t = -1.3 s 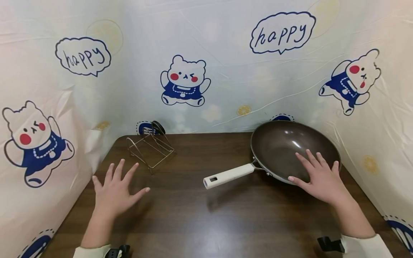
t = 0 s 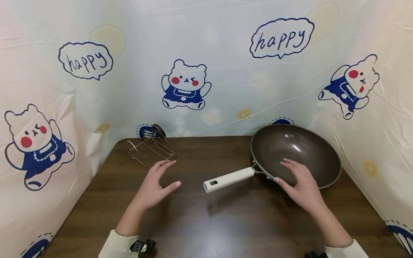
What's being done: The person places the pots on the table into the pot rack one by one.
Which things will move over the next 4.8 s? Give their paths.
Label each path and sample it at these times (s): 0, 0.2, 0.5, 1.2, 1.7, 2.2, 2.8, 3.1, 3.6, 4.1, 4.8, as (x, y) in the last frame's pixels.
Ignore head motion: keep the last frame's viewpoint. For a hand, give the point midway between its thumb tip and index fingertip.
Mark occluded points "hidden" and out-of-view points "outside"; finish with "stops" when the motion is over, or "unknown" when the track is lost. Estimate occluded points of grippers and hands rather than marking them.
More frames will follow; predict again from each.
white-handled wok with dark interior: (294, 156) (294, 156) (294, 156) (294, 156) (295, 157) (295, 157) (292, 156) (291, 154) (288, 143) (279, 125) (263, 117)
left hand: (171, 173) (178, 172) (186, 171) (207, 172) (216, 177) (216, 185) (218, 202) (219, 207) (219, 210) stops
right hand: (273, 173) (271, 173) (267, 174) (257, 179) (245, 186) (241, 184) (238, 183) (238, 186) (236, 185) (234, 183) (228, 181)

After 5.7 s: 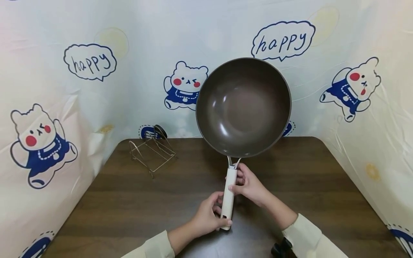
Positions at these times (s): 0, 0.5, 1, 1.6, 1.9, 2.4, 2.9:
white-handled wok with dark interior: (243, 108) (234, 101) (222, 100) (196, 101) (180, 98) (150, 100) (135, 112)
left hand: (225, 210) (225, 205) (223, 202) (211, 202) (205, 199) (193, 196) (185, 198)
right hand: (224, 178) (221, 173) (219, 172) (204, 172) (196, 169) (180, 169) (170, 173)

